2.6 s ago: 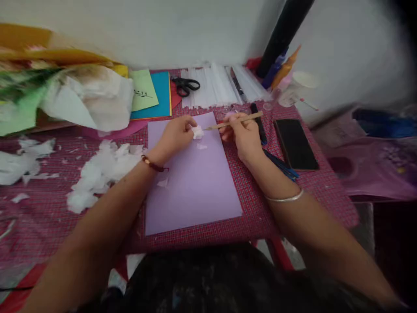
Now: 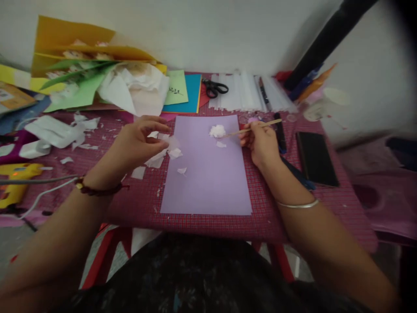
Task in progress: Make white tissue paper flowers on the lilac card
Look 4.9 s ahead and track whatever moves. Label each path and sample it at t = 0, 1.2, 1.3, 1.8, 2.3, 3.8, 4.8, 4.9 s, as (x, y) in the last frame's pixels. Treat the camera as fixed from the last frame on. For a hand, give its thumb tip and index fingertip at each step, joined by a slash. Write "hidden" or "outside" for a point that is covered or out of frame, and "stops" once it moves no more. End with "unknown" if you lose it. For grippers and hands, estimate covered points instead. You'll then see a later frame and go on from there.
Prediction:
small white tissue piece: (173, 143) (217, 135) (227, 141) (222, 131) (223, 132) hidden hidden hidden
left hand: (170, 143)/(171, 133) (216, 136)/(213, 135) (224, 138)/(221, 139) (220, 134)/(222, 129) (222, 133)/(224, 129) (212, 127)/(217, 126) (163, 126)/(163, 126) (165, 145)/(166, 146)

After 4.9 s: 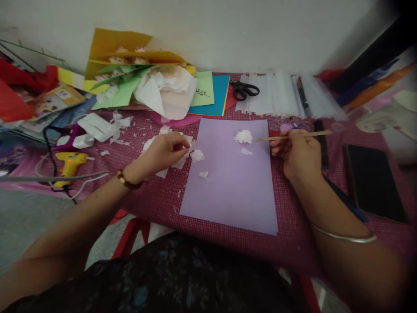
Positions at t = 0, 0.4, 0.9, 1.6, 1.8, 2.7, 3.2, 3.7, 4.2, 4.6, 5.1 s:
wooden stick: (293, 136) (297, 136) (295, 136) (292, 136) (292, 136) (288, 137) (286, 135) (264, 149) (265, 153) (266, 152) (285, 138)
small white tissue piece: hidden hidden hidden hidden hidden (201, 153) (212, 143) (247, 149) (245, 152) (244, 151) (237, 134)
left hand: (188, 147)/(189, 147) (194, 159)/(196, 158) (196, 149)/(193, 155) (198, 157)/(199, 157) (198, 153)/(200, 153) (197, 154)/(197, 152) (213, 146)/(203, 146) (247, 148)/(241, 142) (247, 155)/(249, 157) (242, 149)/(241, 156) (237, 130)/(234, 132)
right hand: (289, 132)/(284, 134) (291, 132)/(286, 134) (292, 129)/(284, 133) (288, 129)/(282, 134) (288, 130)/(281, 134) (283, 130)/(278, 135) (279, 128)/(273, 133) (251, 151)/(258, 149) (248, 153)/(255, 152) (250, 152)/(256, 151) (282, 130)/(268, 136)

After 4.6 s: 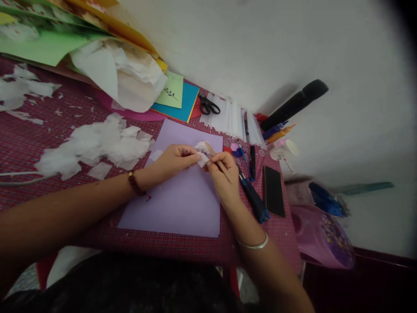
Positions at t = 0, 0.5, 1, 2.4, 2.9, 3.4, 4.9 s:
wooden stick: (220, 164) (233, 154) (229, 152) (221, 159) (226, 158) (234, 155) (240, 153)
small white tissue piece: (203, 160) (198, 143) (190, 144) hidden hidden hidden hidden
small white tissue piece: (156, 156) (156, 156) (156, 156) (156, 156) (156, 156) (156, 156) (207, 153)
left hand: (201, 158)/(199, 165) (199, 140)/(196, 141) (190, 142)/(190, 142) (198, 135)/(195, 137) (198, 134)/(196, 134) (162, 156)/(166, 154) (203, 152)/(206, 149)
right hand: (207, 162)/(212, 162) (232, 148)/(222, 151) (225, 145)/(220, 150) (214, 157)/(207, 157) (219, 154)/(213, 155) (232, 147)/(224, 152) (238, 144)/(230, 150)

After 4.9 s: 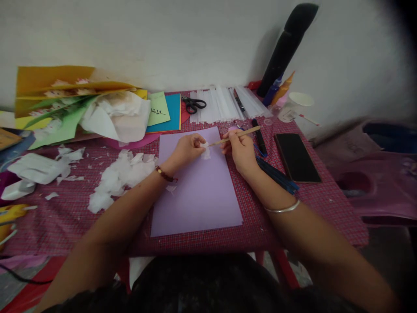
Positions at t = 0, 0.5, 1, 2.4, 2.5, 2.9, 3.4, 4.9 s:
wooden stick: (235, 136) (228, 140) (221, 145) (229, 141) (230, 141) (233, 140) (232, 140) (228, 141)
left hand: (203, 149)/(205, 146) (203, 148)/(201, 142) (192, 136)/(194, 137) (203, 144)/(205, 147) (203, 145)/(205, 148) (196, 140)/(199, 138) (195, 148)/(194, 151) (193, 142)/(194, 147)
right hand: (229, 128)/(224, 138) (219, 133)/(217, 142) (213, 146)/(208, 150) (222, 134)/(221, 142) (222, 134)/(221, 142) (225, 131)/(224, 140) (224, 134)/(223, 142) (221, 135)/(220, 142)

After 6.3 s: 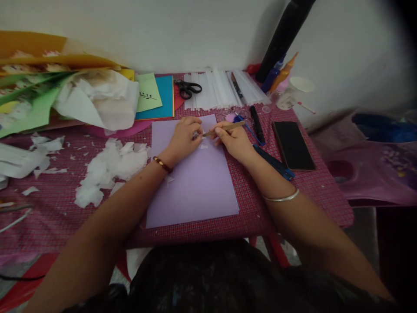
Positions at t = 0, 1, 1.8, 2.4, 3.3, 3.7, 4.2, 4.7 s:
small white tissue square: hidden hidden hidden (135, 158) (183, 150) (178, 148) (179, 151) (179, 153)
left hand: (199, 136)/(201, 136) (132, 176)/(136, 168) (116, 165)/(115, 162) (136, 156)/(135, 146) (176, 146)/(182, 135) (173, 145)/(177, 147) (176, 151)/(180, 147) (174, 145)/(172, 146)
right hand: (213, 125)/(213, 132) (222, 124)/(218, 130) (221, 126)/(217, 130) (218, 124)/(217, 131) (213, 125)/(213, 132) (211, 129)/(210, 131) stops

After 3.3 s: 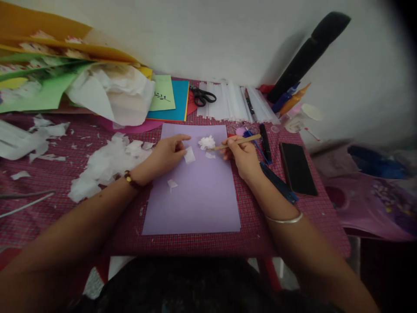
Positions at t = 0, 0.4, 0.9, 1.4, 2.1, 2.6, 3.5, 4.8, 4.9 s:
wooden stick: (235, 143) (232, 143) (230, 143) (231, 144) (230, 144) (231, 144) (218, 153) (225, 151) (219, 152)
small white tissue square: (190, 156) (185, 153) (186, 156) (187, 159) (187, 159) (188, 158) (190, 157) (180, 158) (180, 158)
left hand: (183, 151)/(191, 140) (181, 149)/(184, 152) (184, 155)/(188, 153) (184, 151)/(181, 151) (178, 165)/(186, 164) (184, 159)/(185, 163) (184, 157)/(185, 160) (174, 149)/(178, 143) (174, 151)/(176, 152)
right hand: (226, 137)/(224, 144) (223, 140)/(220, 141) (223, 140)/(221, 142) (222, 140)/(220, 142) (222, 141)/(220, 143) (223, 140)/(221, 142) (208, 149)/(209, 155) (216, 147)/(215, 151) (211, 150)/(211, 153)

